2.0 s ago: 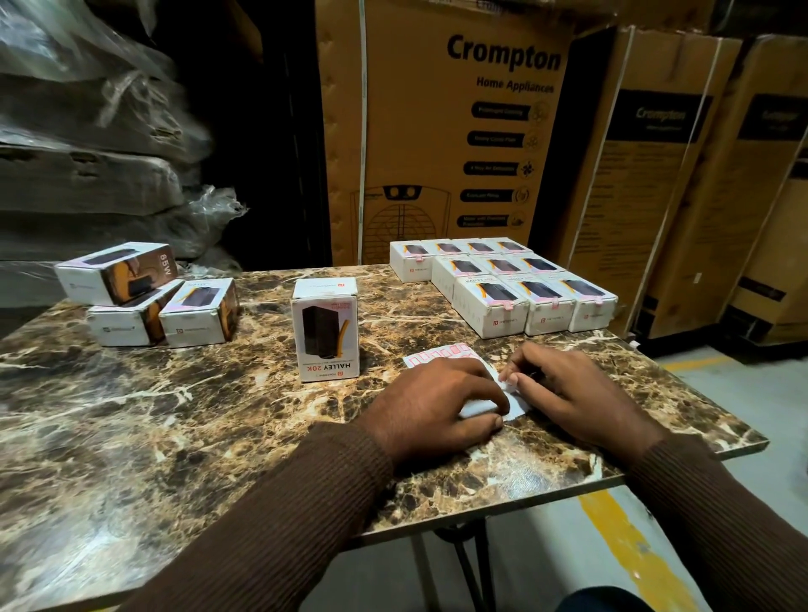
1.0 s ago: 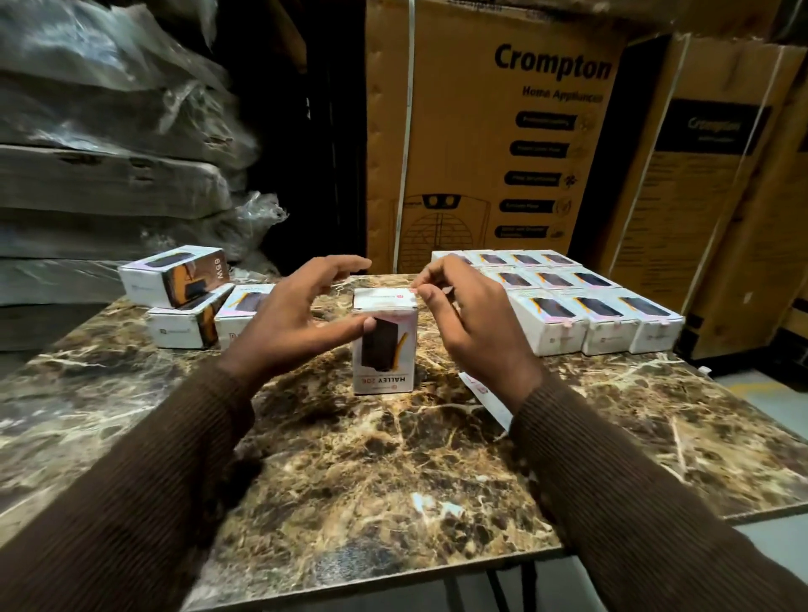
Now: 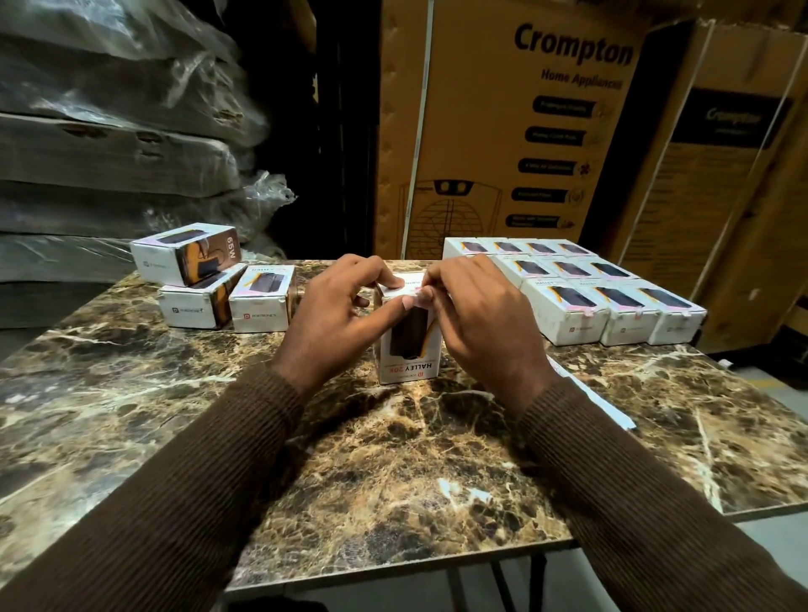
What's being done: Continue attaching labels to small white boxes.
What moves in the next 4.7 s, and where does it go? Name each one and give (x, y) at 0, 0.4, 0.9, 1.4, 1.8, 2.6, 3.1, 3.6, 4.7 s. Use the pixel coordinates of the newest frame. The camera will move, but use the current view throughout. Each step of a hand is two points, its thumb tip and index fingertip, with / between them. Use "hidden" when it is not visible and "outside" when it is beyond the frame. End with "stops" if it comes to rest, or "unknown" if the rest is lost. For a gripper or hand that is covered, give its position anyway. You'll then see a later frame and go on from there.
right hand: (435, 287)/(436, 283) (431, 292)/(433, 287) (433, 300)/(433, 294) (429, 294)/(426, 288) (427, 292)/(425, 285) (426, 296)/(423, 280) (420, 294)/(416, 285) (426, 299)/(421, 289) (426, 292)/(422, 279)

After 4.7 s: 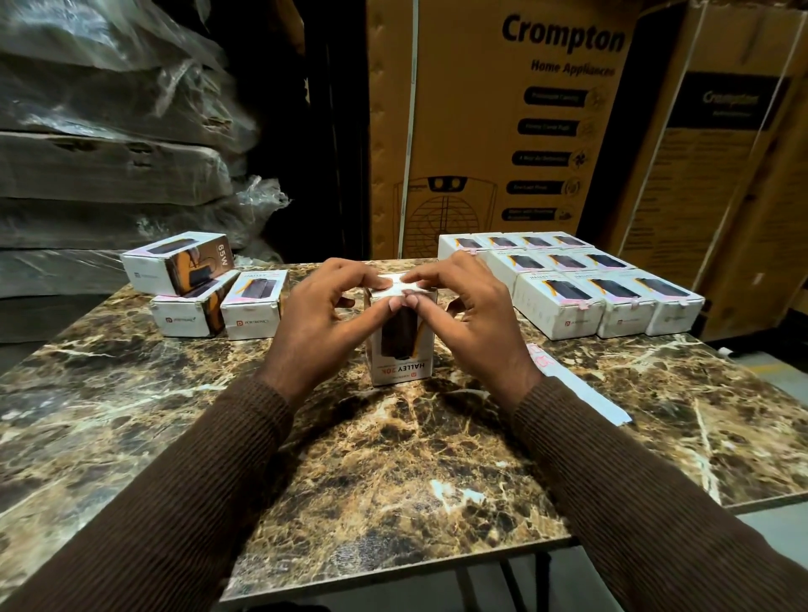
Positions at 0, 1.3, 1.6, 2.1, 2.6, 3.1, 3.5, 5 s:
small white product box: (399, 332) (416, 346) (413, 353) (399, 355) (406, 359) (410, 358) (414, 347) (479, 273)
small red-bordered label: (403, 294) hidden hidden hidden (398, 364) (403, 366) (410, 352) (489, 273)
left hand: (394, 297)/(383, 287) (387, 334)/(383, 330) (384, 322)/(377, 331) (386, 309)/(396, 308) (383, 337)/(369, 339) (385, 336)/(363, 359) (396, 326)/(366, 362) (477, 287)/(469, 271)
right hand: (414, 292)/(409, 280) (433, 317)/(422, 305) (435, 315)/(428, 312) (409, 357)/(412, 348) (452, 335)/(439, 330) (463, 328)/(456, 344) (451, 338)/(449, 336) (503, 278)/(506, 280)

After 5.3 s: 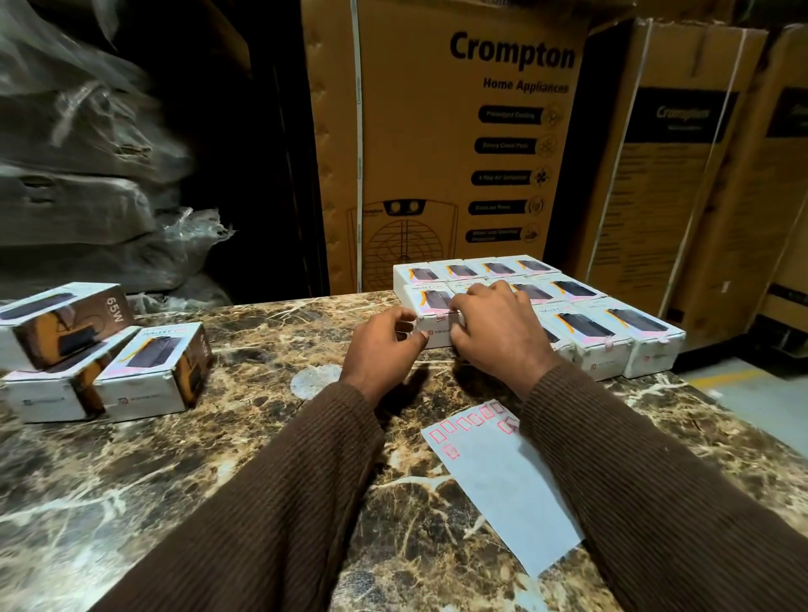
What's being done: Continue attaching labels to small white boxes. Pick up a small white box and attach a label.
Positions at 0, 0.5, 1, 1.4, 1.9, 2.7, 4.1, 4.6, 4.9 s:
small white product box: (61, 324) (61, 324) (61, 324) (61, 324) (75, 319) (81, 310) (340, 420) (338, 420) (323, 377)
left hand: (423, 329)/(415, 313) (430, 335)/(424, 316) (430, 338)/(423, 316) (388, 324)/(394, 319) outside outside/(5, 301) (304, 363)/(290, 350) (294, 377)/(282, 366) (285, 362)/(261, 321)
right hand: (455, 319)/(456, 308) (455, 320)/(459, 310) (453, 323)/(459, 312) (423, 310)/(422, 305) (124, 394)/(112, 367) (40, 335)/(39, 307) (349, 377)/(354, 374) (350, 380)/(350, 379) (345, 363)/(345, 357)

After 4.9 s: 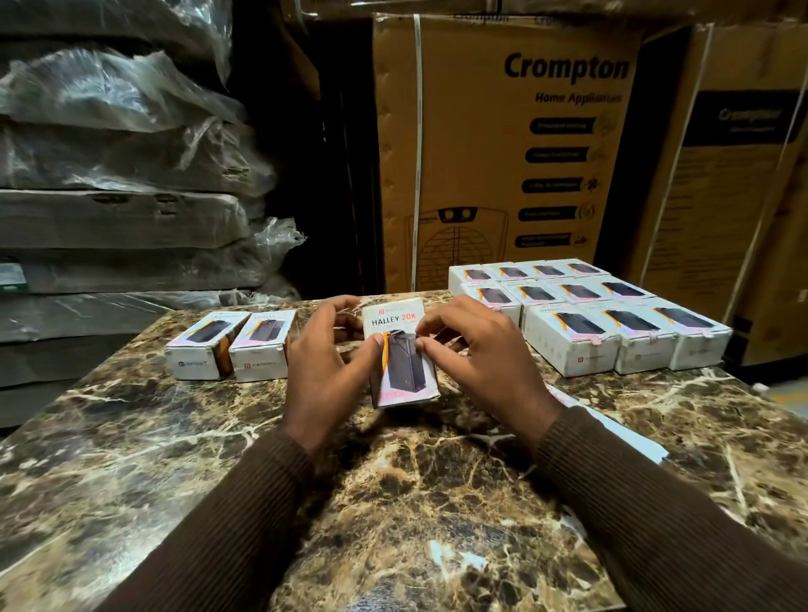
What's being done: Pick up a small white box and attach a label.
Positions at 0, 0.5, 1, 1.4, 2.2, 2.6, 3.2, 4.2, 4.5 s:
small white product box: (400, 353) (407, 360) (406, 364) (402, 366) (406, 361) (404, 363) (411, 365) stops
white sheet of red labels: (606, 427) (606, 427) (606, 427) (606, 427) (606, 427) (606, 427) (611, 457) (591, 480) (590, 480)
left hand: (376, 336)/(360, 304) (381, 337)/(363, 302) (388, 338)/(389, 307) (376, 313)/(387, 315) (375, 339)/(383, 316) (374, 337)/(382, 313) (555, 483)/(555, 451) (567, 447)/(546, 417) (568, 446)/(545, 414)
right hand: (424, 339)/(423, 333) (431, 322)/(440, 331) (444, 309)/(431, 307) (431, 325)/(417, 327) (442, 332)/(429, 319) (444, 326)/(435, 316) (593, 410)/(580, 410) (563, 418)/(561, 418) (564, 409)/(565, 415)

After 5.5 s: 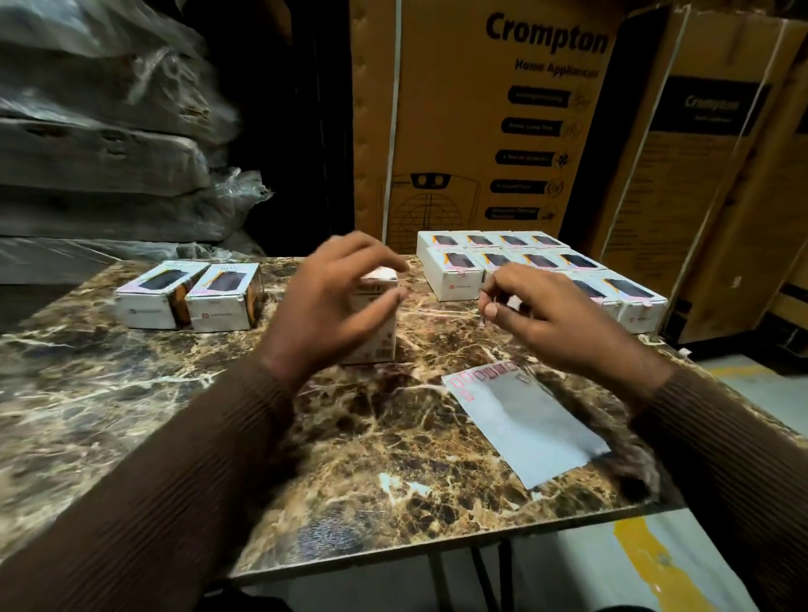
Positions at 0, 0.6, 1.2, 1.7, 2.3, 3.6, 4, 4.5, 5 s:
small white product box: (372, 318) (354, 314) (352, 314) (351, 314) (355, 313) (363, 308) (367, 320) (366, 322) (372, 298)
small red-bordered label: (484, 315) (366, 276) (358, 277) (361, 279) (364, 278) (366, 272) (372, 280) (369, 287) hidden
left hand: (402, 288)/(399, 269) (349, 283)/(347, 271) (348, 281)/(346, 270) (348, 281)/(345, 271) (348, 280)/(346, 270) (343, 342)/(338, 331) (346, 314)/(344, 300) (344, 349)/(342, 332) (352, 277)/(348, 256)
right hand: (486, 306)/(486, 313) (372, 265)/(373, 271) (361, 268)/(365, 263) (365, 278)/(364, 258) (373, 277)/(369, 272) (392, 333)/(386, 316) (392, 316)/(390, 298) (391, 353)/(391, 341) (403, 281)/(399, 260)

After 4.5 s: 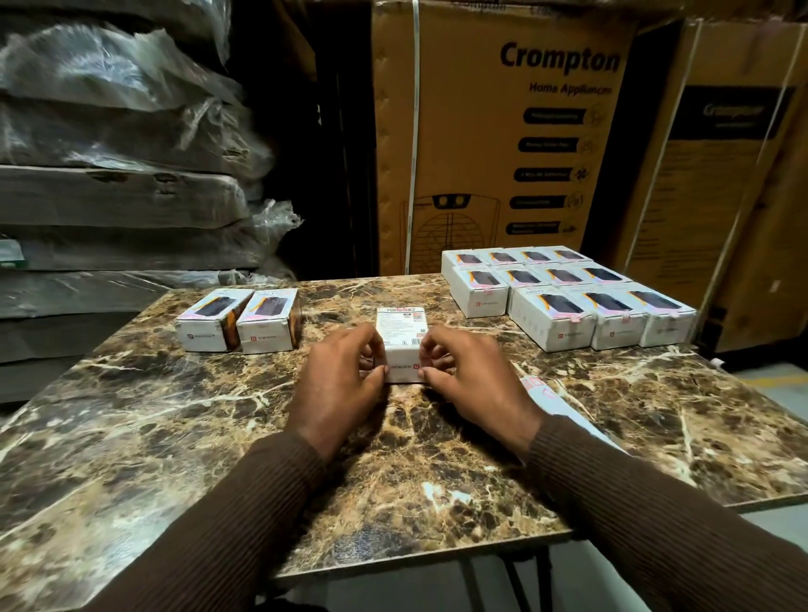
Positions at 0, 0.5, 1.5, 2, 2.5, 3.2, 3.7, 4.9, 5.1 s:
small white product box: (401, 342) (409, 320) (421, 327) stops
white sheet of red labels: (558, 410) (558, 410) (558, 410) (553, 441) (556, 443) stops
left hand: (382, 368)/(380, 352) (389, 301)/(384, 282) (490, 367)/(491, 361) (502, 391)/(503, 384) (503, 391)/(505, 390) (516, 401)/(501, 397) (516, 404)/(501, 393) (513, 402)/(509, 388) (514, 402)/(508, 388)
right hand: (425, 369)/(425, 358) (435, 303)/(431, 284) (538, 347)/(526, 342) (525, 377)/(514, 377) (518, 384)/(511, 385) stops

